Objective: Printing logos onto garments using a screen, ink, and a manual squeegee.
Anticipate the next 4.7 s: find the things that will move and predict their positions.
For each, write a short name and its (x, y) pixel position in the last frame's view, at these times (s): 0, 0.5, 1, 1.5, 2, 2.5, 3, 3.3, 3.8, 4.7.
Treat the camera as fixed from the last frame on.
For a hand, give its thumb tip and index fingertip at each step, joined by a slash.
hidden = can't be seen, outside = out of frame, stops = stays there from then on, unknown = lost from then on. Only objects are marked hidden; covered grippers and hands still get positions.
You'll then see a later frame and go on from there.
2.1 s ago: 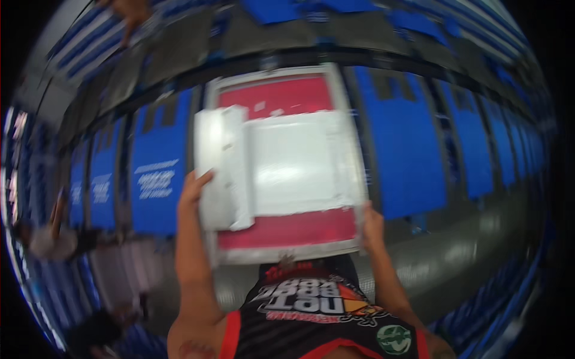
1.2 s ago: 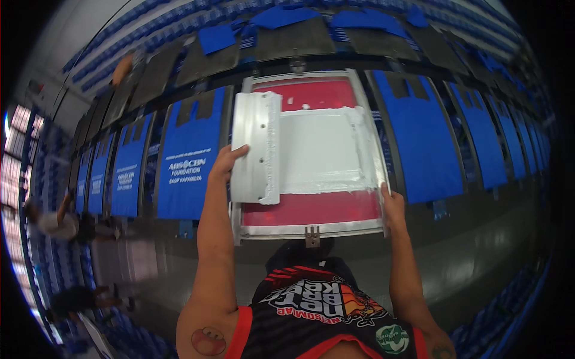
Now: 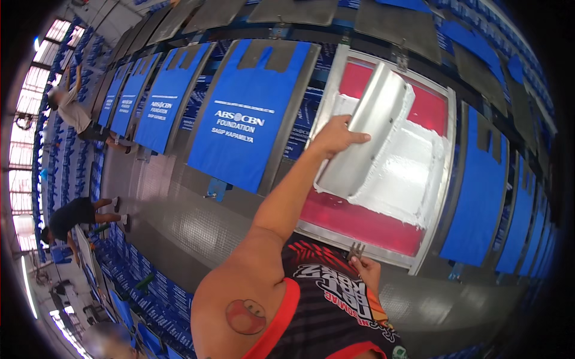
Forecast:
metal squeegee: (367, 131) (377, 194) (366, 206) (376, 187) (381, 164) (392, 108) (397, 95) (395, 104) (374, 195) (320, 130)
left hand: (369, 139)/(363, 128) (364, 199)/(371, 186) (323, 187)/(328, 186) (331, 168)/(334, 166) (337, 152)/(338, 149) (388, 116)/(390, 101) (387, 103)/(391, 89) (386, 112)/(389, 96) (365, 199)/(368, 190) (316, 126)/(314, 122)
right hand: (354, 257)/(352, 259) (368, 263)/(370, 255) (408, 213)/(406, 214) (416, 194)/(415, 195) (421, 178)/(419, 178) (382, 229)/(384, 238) (349, 262)/(344, 259) (349, 258)/(344, 257) (345, 248)/(342, 248) (395, 242)/(392, 249)

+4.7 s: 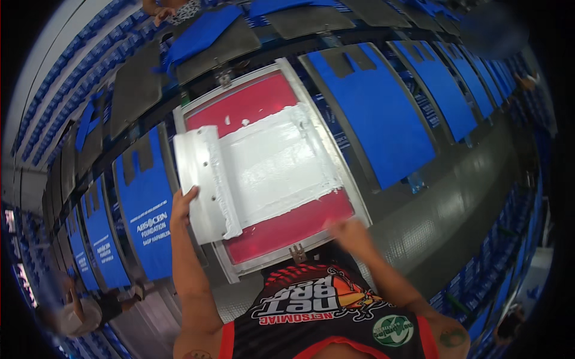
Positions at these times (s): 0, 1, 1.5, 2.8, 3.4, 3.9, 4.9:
aluminum screen printing frame with red mesh: (265, 166) (383, 123) (376, 120) (376, 120) (376, 120) (376, 120) (384, 123)
metal squeegee: (207, 185) (349, 121) (357, 114) (407, 162) (393, 133) (383, 114) (360, 70)
left hand: (201, 185)/(200, 182) (346, 120)/(339, 121) (361, 118)/(349, 112) (380, 177)/(380, 172) (360, 144)/(361, 141) (356, 126)/(354, 124) (362, 79)/(356, 67)
right hand: (332, 220)/(340, 224) (444, 142)/(438, 152) (441, 153)/(441, 150) (429, 147)/(429, 146) (417, 119)/(416, 120) (410, 111)/(407, 107) (427, 199)/(422, 201)

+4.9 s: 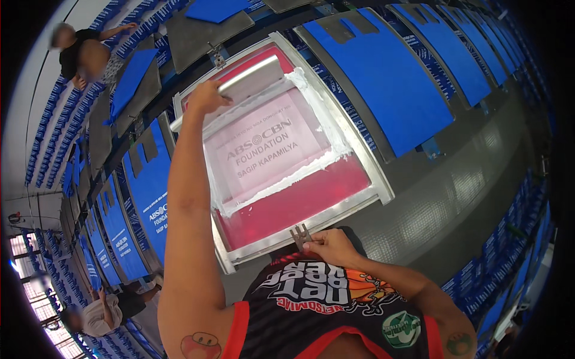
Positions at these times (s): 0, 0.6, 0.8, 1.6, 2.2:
aluminum screen printing frame with red mesh: (268, 146) (265, 139) (268, 135) (267, 139) (366, 100)
metal squeegee: (230, 91) (287, 191) (272, 162) (213, 165) (308, 116)
left hand: (231, 103)/(226, 90) (280, 192)/(281, 184) (272, 171)/(268, 156) (204, 166)/(203, 164) (299, 118)/(291, 116)
right hand: (307, 245)/(308, 243) (307, 233)/(308, 236) (310, 232)/(311, 233) (365, 154)/(372, 156) (443, 123)/(435, 131)

